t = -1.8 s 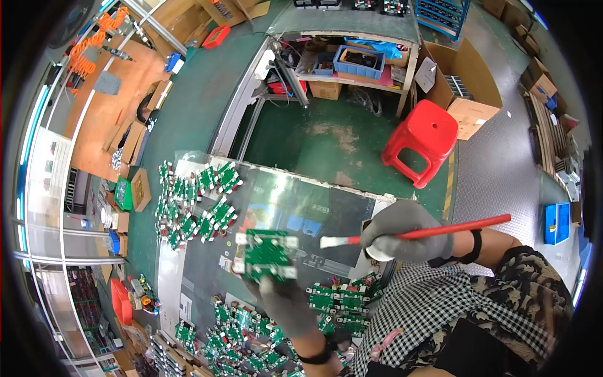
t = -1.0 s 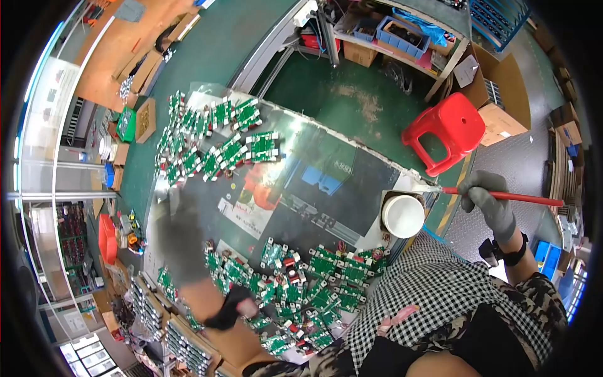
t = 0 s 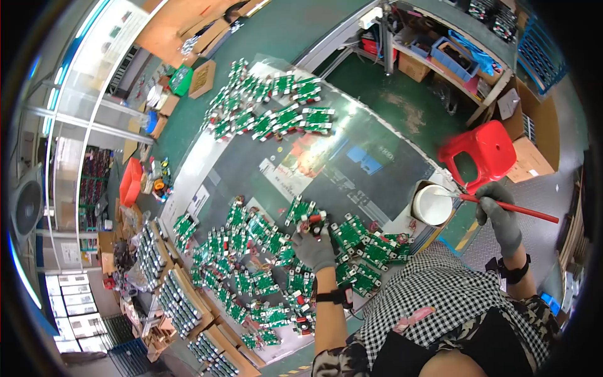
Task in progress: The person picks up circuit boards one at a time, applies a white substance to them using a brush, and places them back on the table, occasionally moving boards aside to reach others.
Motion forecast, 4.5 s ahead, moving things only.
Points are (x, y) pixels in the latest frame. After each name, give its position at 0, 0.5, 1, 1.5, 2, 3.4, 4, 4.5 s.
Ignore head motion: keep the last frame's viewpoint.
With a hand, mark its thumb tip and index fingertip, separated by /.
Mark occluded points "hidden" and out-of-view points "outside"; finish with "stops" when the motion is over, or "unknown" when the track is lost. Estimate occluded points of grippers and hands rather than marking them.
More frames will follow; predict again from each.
red-handled brush: (499, 205) (488, 203) (482, 194) (496, 189) (508, 209) (492, 245) (491, 240) (494, 220)
green circuit board: (312, 226) (298, 227) (378, 205) (396, 220) (386, 229) (390, 219) (387, 224) (389, 229)
left hand: (326, 232)/(303, 228) (283, 236)/(290, 218) (352, 221)/(360, 209) (387, 235)/(386, 217) (375, 238)/(370, 214) (393, 245)/(385, 223) (396, 249)/(390, 235) (404, 251)/(395, 239)
right hand: (486, 201)/(480, 196) (474, 206)/(468, 207) (473, 198)/(466, 199) (486, 195)/(472, 195) (485, 218)/(477, 215) (467, 256)/(460, 253) (467, 250)/(460, 246) (472, 233)/(463, 228)

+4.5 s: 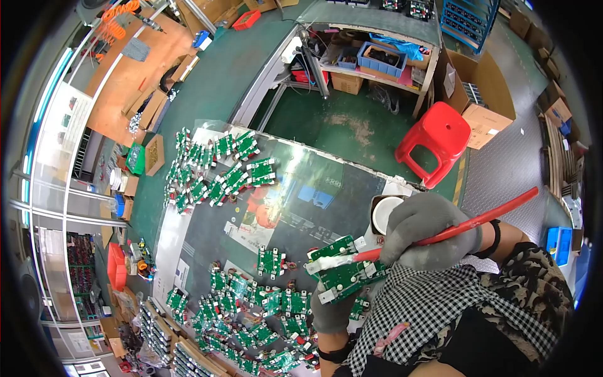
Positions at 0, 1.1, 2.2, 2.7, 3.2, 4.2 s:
red-handled brush: (426, 241) (366, 186) (424, 199) (451, 190) (424, 196) (456, 196)
green circuit board: (339, 268) (206, 223) stops
green circuit board: (322, 269) (322, 269) (330, 244) (317, 242) (322, 253) (359, 276)
left hand: (365, 279)/(353, 270) (202, 231)/(204, 224) (339, 238)/(317, 216) (316, 241)/(307, 237) (309, 246)/(309, 242) (351, 260)/(353, 253)
right hand: (403, 261)/(392, 260) (364, 192)/(362, 193) (421, 200)/(409, 195) (437, 199)/(431, 201) (409, 206)/(405, 211) (437, 217)/(427, 219)

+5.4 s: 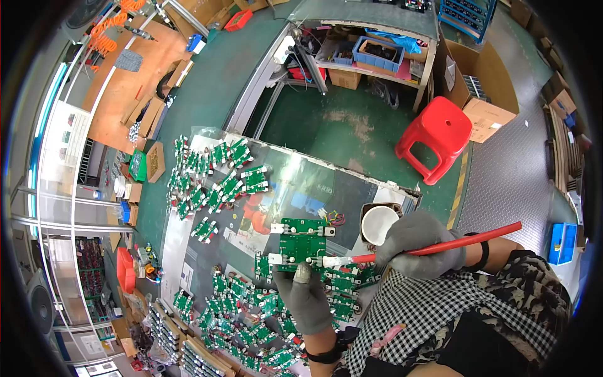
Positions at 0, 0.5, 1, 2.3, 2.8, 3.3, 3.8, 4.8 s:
red-handled brush: (424, 251) (433, 242) (436, 222) (442, 203) (408, 201) (440, 216) (426, 214) (427, 210)
green circuit board: (301, 244) (307, 240) (315, 238) (222, 224) (214, 219) stops
left hand: (300, 267)/(290, 253) (300, 269)/(289, 254) (303, 274)/(287, 254) (207, 236)/(212, 231) (213, 237)/(221, 231) (310, 276)/(302, 261) (340, 290)/(339, 273) (337, 277)/(340, 264)
right hand: (396, 258)/(387, 260) (407, 252)/(398, 254) (413, 230)/(402, 233) (433, 204)/(426, 206) (393, 205)/(388, 208) (430, 216)/(421, 216) (412, 222)/(404, 223) (418, 224)/(403, 228)

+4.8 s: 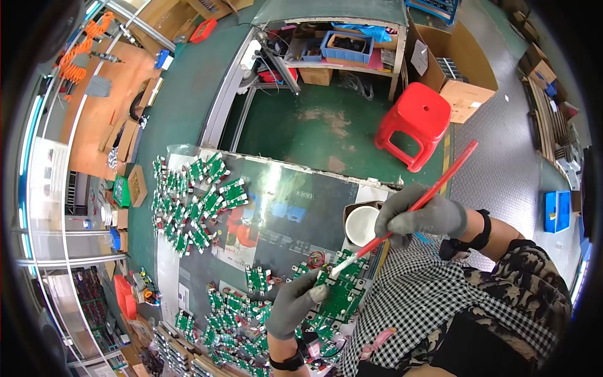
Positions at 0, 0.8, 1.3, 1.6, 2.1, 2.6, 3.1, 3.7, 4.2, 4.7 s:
red-handled brush: (408, 212) (421, 228) (425, 238) (429, 244) (427, 254) (421, 261) (423, 246) (413, 223) (433, 209) (413, 216)
green circuit board: (337, 298) (332, 305) (331, 304) (330, 305) (294, 259) (292, 257) (294, 260) (270, 246) (217, 225) (220, 228)
left hand: (324, 288)/(327, 272) (321, 296)/(326, 281) (315, 293)/(322, 278) (314, 293)/(321, 278) (289, 280)/(281, 257) (294, 280)/(285, 257) (290, 283)/(282, 262) (268, 264)/(271, 249) (222, 226)/(230, 223) (337, 276)/(319, 269)
right hand: (399, 228)/(384, 234) (396, 258)/(384, 260) (405, 268)/(393, 270) (405, 273)/(395, 276) (405, 265)/(391, 266) (395, 269)/(383, 272) (398, 255)/(386, 256) (396, 233)/(383, 236) (424, 209)/(413, 215) (401, 226)/(393, 224)

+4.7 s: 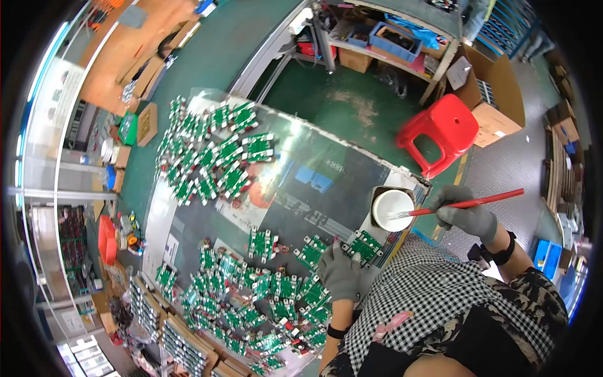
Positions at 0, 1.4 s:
red-handled brush: (457, 205) (428, 198)
green circuit board: (315, 290) (267, 277)
left hand: (352, 256)/(335, 244) (296, 294)/(273, 278)
right hand: (444, 213)/(437, 209) (414, 203)/(408, 211)

